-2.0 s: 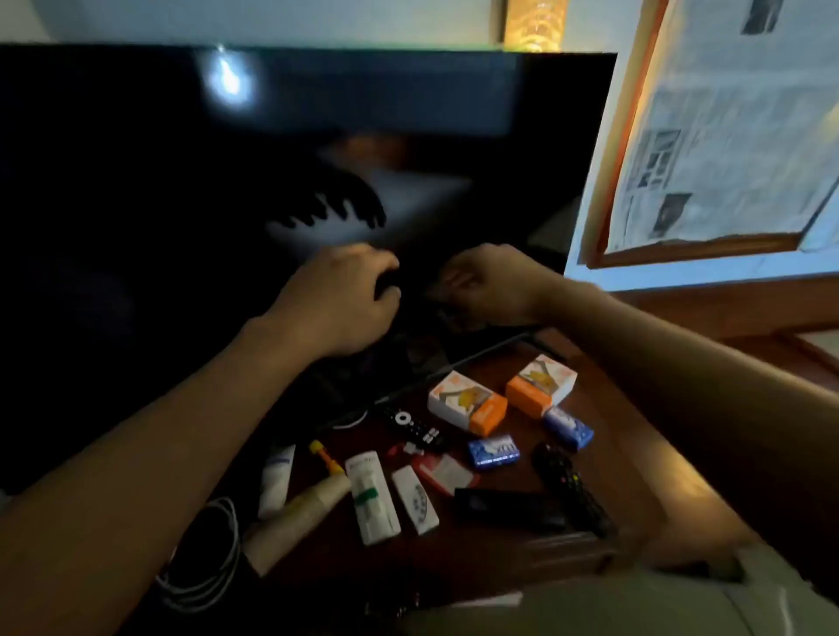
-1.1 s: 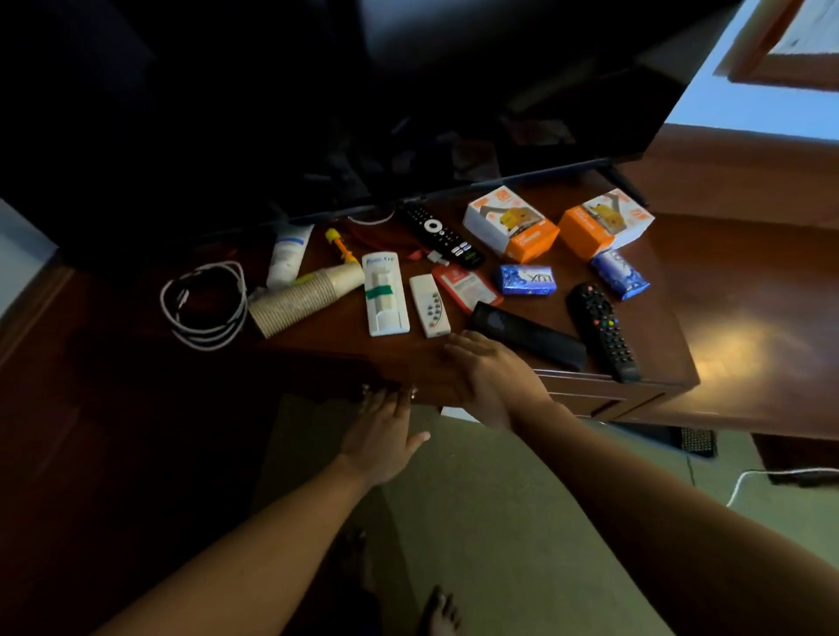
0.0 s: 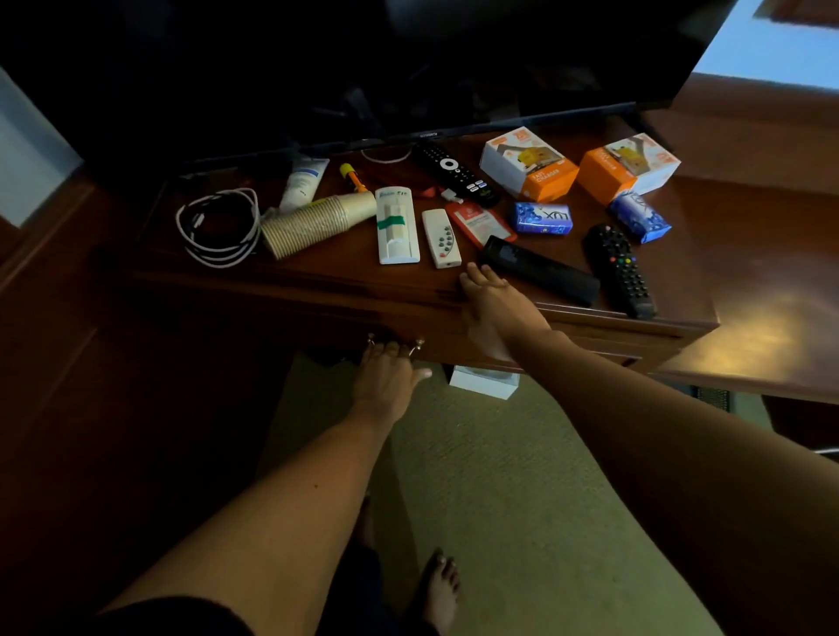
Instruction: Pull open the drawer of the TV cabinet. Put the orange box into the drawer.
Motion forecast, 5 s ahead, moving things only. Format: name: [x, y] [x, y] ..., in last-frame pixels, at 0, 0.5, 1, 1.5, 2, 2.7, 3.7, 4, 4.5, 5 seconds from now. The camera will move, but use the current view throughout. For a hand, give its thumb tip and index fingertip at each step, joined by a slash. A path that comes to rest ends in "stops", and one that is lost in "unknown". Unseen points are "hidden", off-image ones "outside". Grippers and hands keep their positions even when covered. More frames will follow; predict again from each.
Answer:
wide wooden drawer with white lining: [400, 334] [387, 344] [384, 360] [379, 368] [375, 376] [372, 379] [418, 387] stops
left hand: [429, 370]/[403, 358] [421, 419]/[395, 394] [414, 465]/[388, 443] [412, 496]/[384, 465] [407, 532]/[377, 499] [404, 561]/[372, 519] [433, 458]/[414, 414] [456, 291]/[454, 265] [539, 215]/[532, 191] [575, 146]/[559, 141]
right hand: [464, 305]/[463, 264] [458, 310]/[464, 266] [458, 315]/[466, 267] [457, 319]/[467, 268] [456, 321]/[467, 271] [456, 324]/[468, 276] [482, 322]/[481, 293] [524, 274]/[513, 255] [604, 241]/[600, 231] [639, 162]/[642, 152]

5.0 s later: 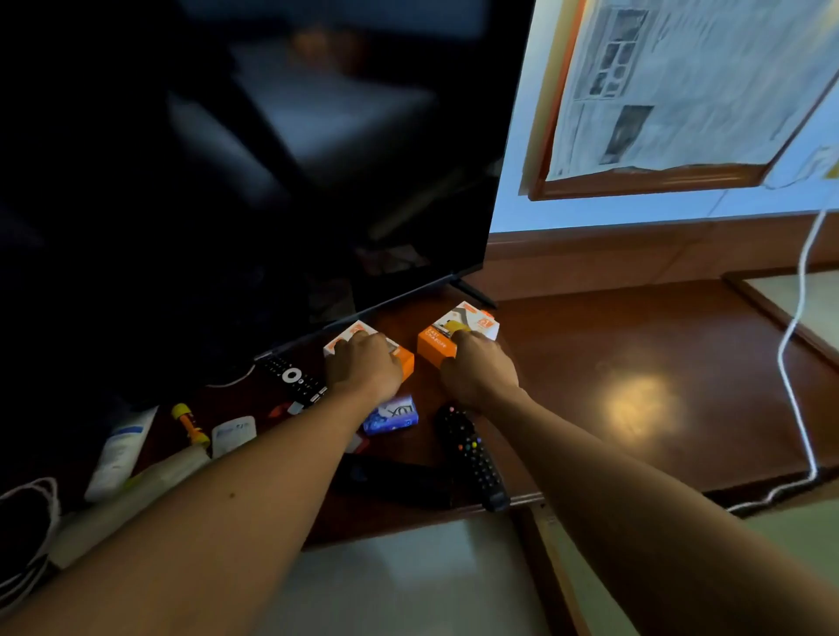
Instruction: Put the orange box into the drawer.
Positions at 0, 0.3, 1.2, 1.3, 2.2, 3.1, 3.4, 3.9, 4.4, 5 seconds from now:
orange and white charger box: [368, 351] [369, 352] [373, 360] [373, 361] [381, 361] [395, 612] outside outside outside outside
orange and white charger box: [458, 333] [453, 335] [439, 336] [439, 336] [463, 351] [501, 610] outside outside outside outside
left hand: [393, 355]/[383, 346] [411, 340]/[367, 327] [386, 346]/[376, 327] [397, 339]/[374, 326] [414, 350]/[367, 329] [444, 619]/[377, 560] outside/[395, 609] outside outside/[440, 616] outside/[452, 626]
right hand: [449, 363]/[454, 344] [449, 330]/[473, 316] [414, 329]/[432, 311] [409, 332]/[435, 309] [438, 354]/[472, 319] outside/[513, 555] outside/[517, 591] outside/[508, 600] outside/[502, 601] outside/[519, 614]

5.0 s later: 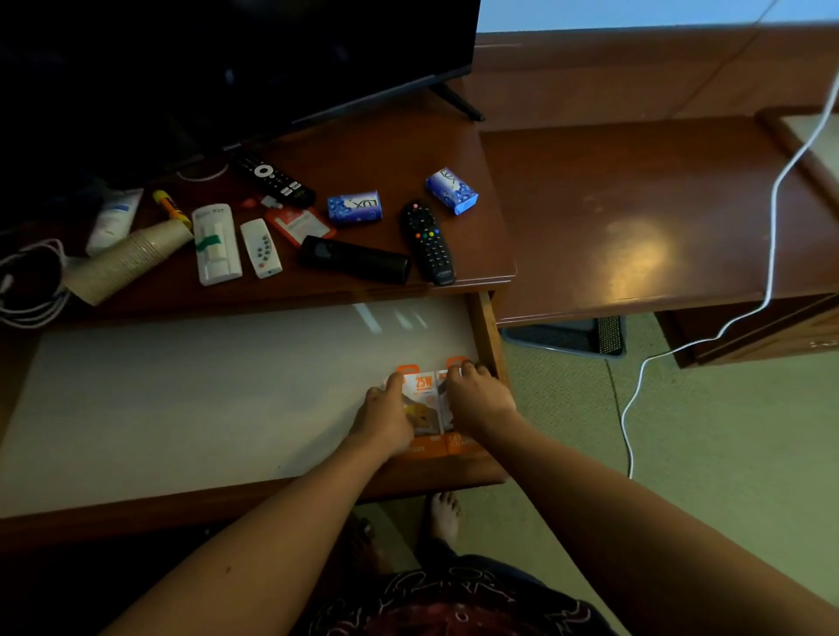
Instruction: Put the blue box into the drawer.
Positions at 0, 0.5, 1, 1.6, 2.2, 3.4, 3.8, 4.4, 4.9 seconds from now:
blue Lux soap box: [354, 207] [354, 207] [361, 206] [370, 203] [408, 274] [396, 342] [395, 341] [408, 349] [413, 348]
blue Lux soap box: [451, 191] [451, 191] [446, 182] [453, 185] [476, 272] [439, 339] [439, 338] [444, 347] [446, 346]
left hand: [417, 421]/[401, 373] [413, 286]/[408, 261] [365, 213]/[364, 173] [375, 215]/[370, 175] [415, 287]/[412, 235] [402, 352]/[403, 319] [390, 347]/[391, 324] [407, 356]/[409, 338] [409, 357]/[409, 334]
right hand: [457, 404]/[457, 370] [446, 283]/[447, 274] [440, 193]/[449, 170] [453, 202]/[453, 176] [474, 293]/[478, 265] [442, 353]/[431, 331] [441, 344]/[431, 331] [443, 349]/[438, 342] [438, 351]/[435, 339]

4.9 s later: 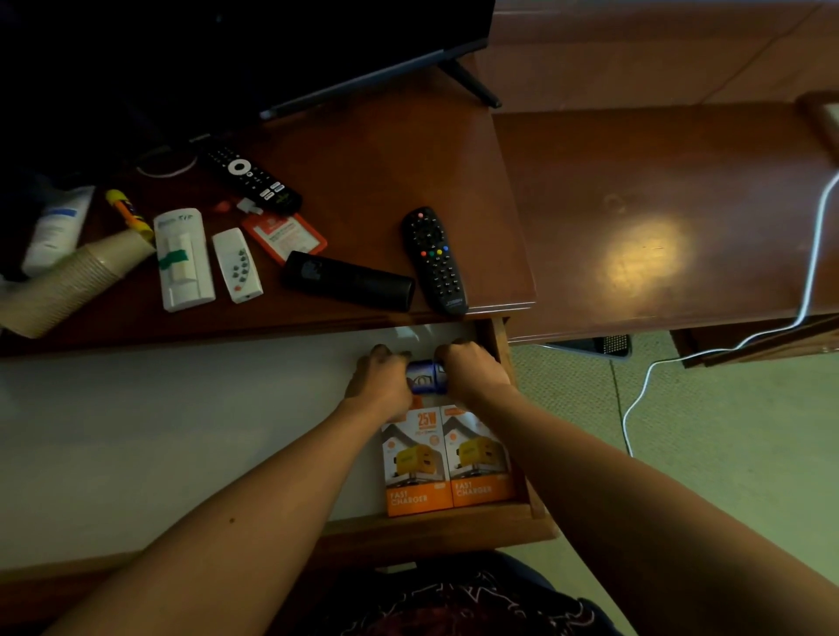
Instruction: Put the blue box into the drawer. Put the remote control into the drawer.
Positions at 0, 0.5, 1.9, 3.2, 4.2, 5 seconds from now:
plain black remote control: [349, 281] [349, 281] [375, 260] [297, 428] [300, 443] [325, 459]
black remote with colored buttons: [434, 260] [434, 260] [451, 259] [338, 428] [353, 461] [355, 466]
left hand: [410, 387]/[410, 359] [385, 366]/[385, 337] [403, 284]/[380, 245] [316, 452]/[289, 418] [317, 454]/[299, 425] [337, 473]/[321, 435]
right hand: [444, 381]/[440, 366] [432, 364]/[424, 339] [448, 263]/[463, 237] [322, 430]/[348, 351] [343, 432]/[362, 399] [353, 437]/[362, 411]

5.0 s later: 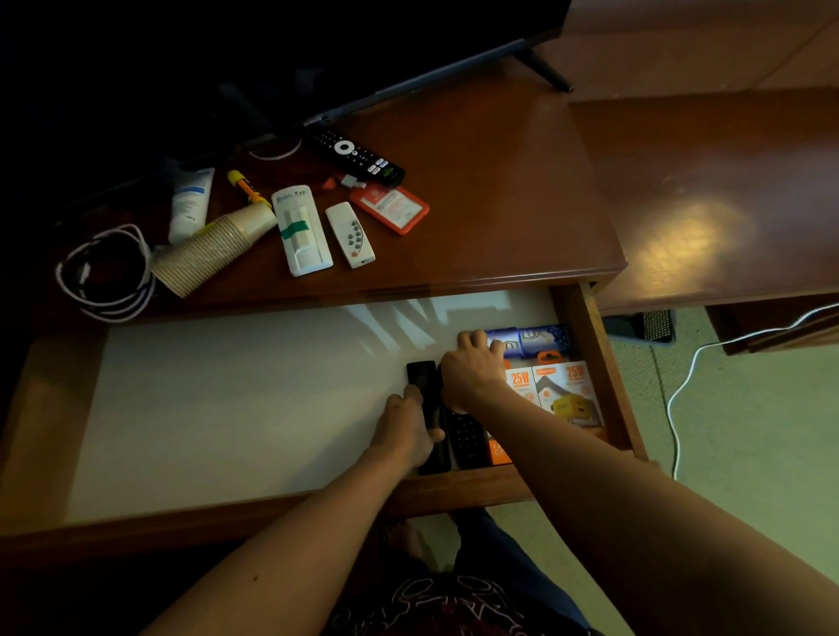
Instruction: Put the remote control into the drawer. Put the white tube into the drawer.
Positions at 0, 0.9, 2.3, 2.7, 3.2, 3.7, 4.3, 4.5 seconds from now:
black remote with colored buttons: [464, 417] [445, 415] stops
white remote with green tape: [302, 229] [302, 229] [309, 248] [317, 314] [332, 400] [346, 419] [353, 428] [355, 432]
small white remote control: [350, 235] [350, 235] [367, 250] [361, 313] [377, 395] [387, 421] [399, 439] [399, 440]
left hand: [440, 427]/[419, 395] [330, 291]/[323, 273] [333, 264]/[287, 226] [332, 347]/[297, 304] [344, 424]/[317, 378] [363, 440]/[330, 389] [363, 436]/[339, 400] [370, 440]/[344, 407]
right hand: [453, 395]/[457, 372] [375, 280]/[384, 274] [361, 278]/[373, 226] [341, 336]/[365, 269] [368, 420]/[379, 370] [381, 433]/[390, 394] [394, 424]/[400, 403] [394, 429]/[400, 405]

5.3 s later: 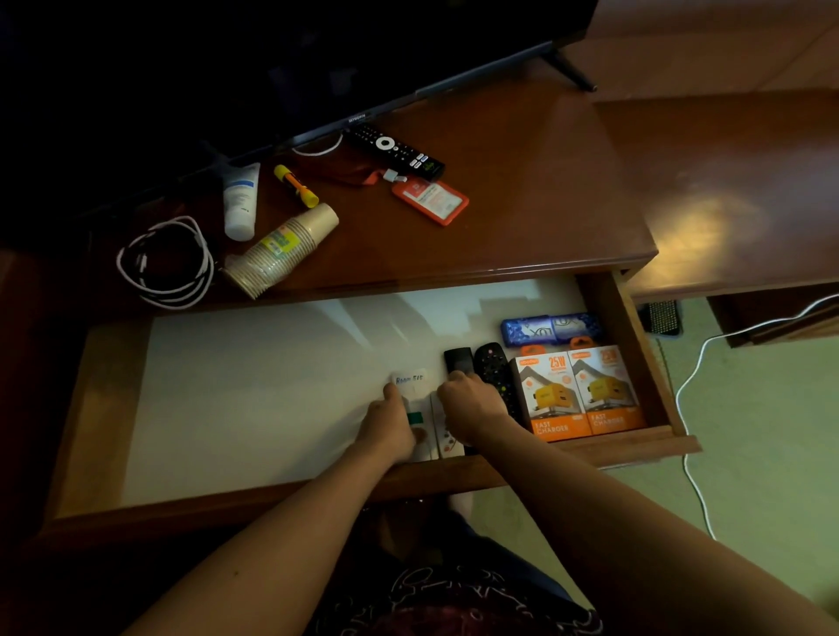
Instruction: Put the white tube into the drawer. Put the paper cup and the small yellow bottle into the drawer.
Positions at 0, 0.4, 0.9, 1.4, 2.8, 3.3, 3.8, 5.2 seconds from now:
stack of paper cups: [281, 250] [281, 250] [281, 250] [281, 250] [320, 246] [338, 239] [360, 264] [386, 413]
small yellow and orange bottle: [296, 186] [296, 186] [296, 186] [296, 186] [297, 187] [303, 207] [309, 229] [351, 415]
left hand: [424, 430]/[392, 385] [422, 430]/[388, 380] [418, 391]/[399, 370] [349, 284]/[339, 263] [278, 177]/[269, 186] [295, 193]/[283, 190] [315, 235]/[303, 247] [354, 424]/[346, 398]
right hand: [455, 412]/[447, 396] [456, 418]/[446, 396] [442, 373]/[437, 359] [398, 287]/[395, 280] [299, 203]/[340, 210] [310, 209]/[351, 204] [337, 236]/[369, 226] [361, 400]/[379, 365]

